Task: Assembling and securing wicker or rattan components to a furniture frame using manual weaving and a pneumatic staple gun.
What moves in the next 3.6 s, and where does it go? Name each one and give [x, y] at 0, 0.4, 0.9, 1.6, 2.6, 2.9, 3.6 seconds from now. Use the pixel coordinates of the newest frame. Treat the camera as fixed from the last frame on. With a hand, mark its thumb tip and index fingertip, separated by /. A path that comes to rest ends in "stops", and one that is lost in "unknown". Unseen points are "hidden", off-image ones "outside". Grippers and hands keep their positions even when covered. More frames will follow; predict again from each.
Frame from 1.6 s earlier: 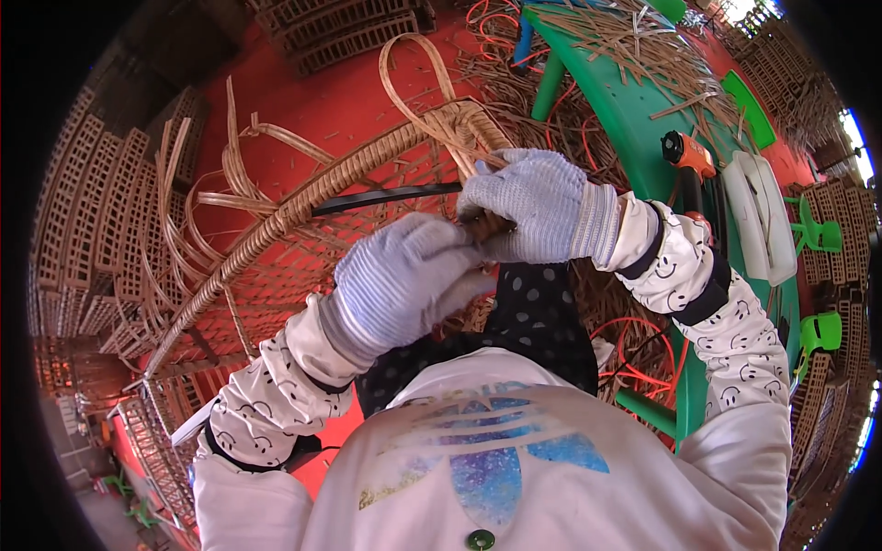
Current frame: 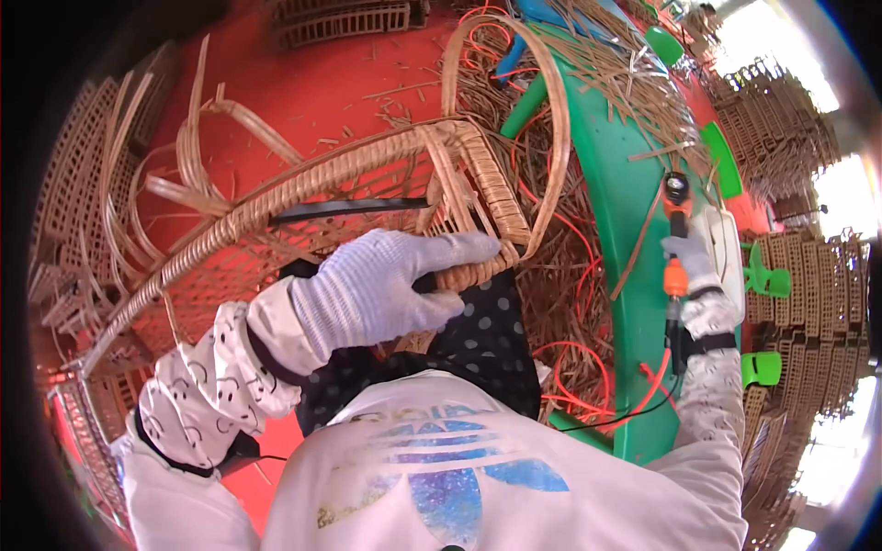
wicker furniture frame: [296, 248] [279, 259] [273, 259] [272, 258] [283, 256] [340, 223] [375, 210]
orange pneumatic staple gun: [675, 227] [717, 321] [656, 315] [610, 303] [663, 246] [652, 229] [652, 229]
left hand: [442, 310]/[468, 252] [454, 305]/[492, 249] [463, 309]/[508, 250] [474, 321]/[504, 262] [458, 259]/[482, 237] [430, 247]/[451, 228] [420, 233]/[439, 217]
right hand: [663, 240]/[677, 226] [714, 382]/[706, 327] [704, 368]/[676, 337] [653, 380]/[618, 343] [647, 249]/[672, 239] [702, 263]/[695, 269] [685, 357]/[692, 358]

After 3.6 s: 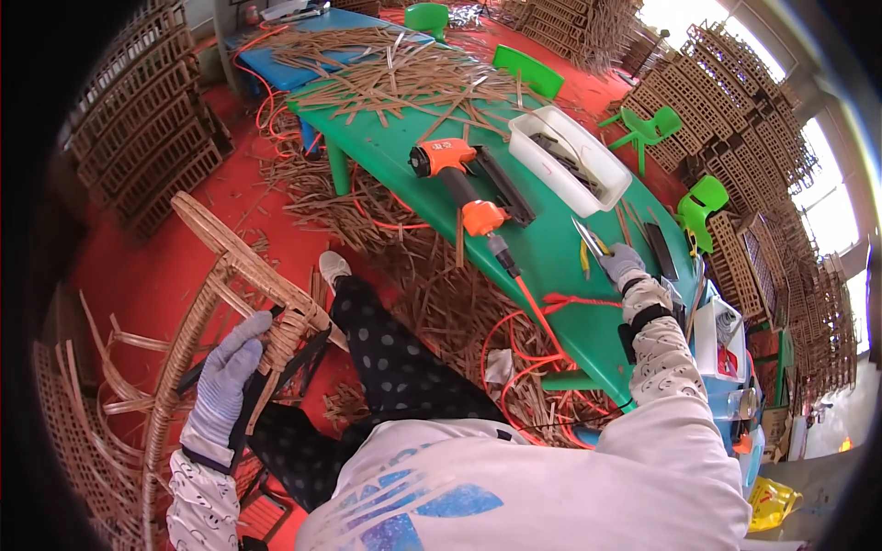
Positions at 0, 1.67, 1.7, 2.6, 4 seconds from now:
wicker furniture frame: [220, 351] [196, 410] [195, 410] [189, 425] [188, 427]
yellow-handled pliers: [590, 245] [291, 344] [277, 347] [249, 380] [311, 318]
left hand: [253, 347]/[265, 324] [273, 350]/[286, 324] [276, 350]/[287, 325] [274, 337]/[288, 312] [259, 336]/[278, 303]
right hand: [604, 253]/[612, 248] [324, 353]/[301, 310] [305, 367]/[281, 326] [257, 386]/[223, 345] [331, 316]/[289, 297]

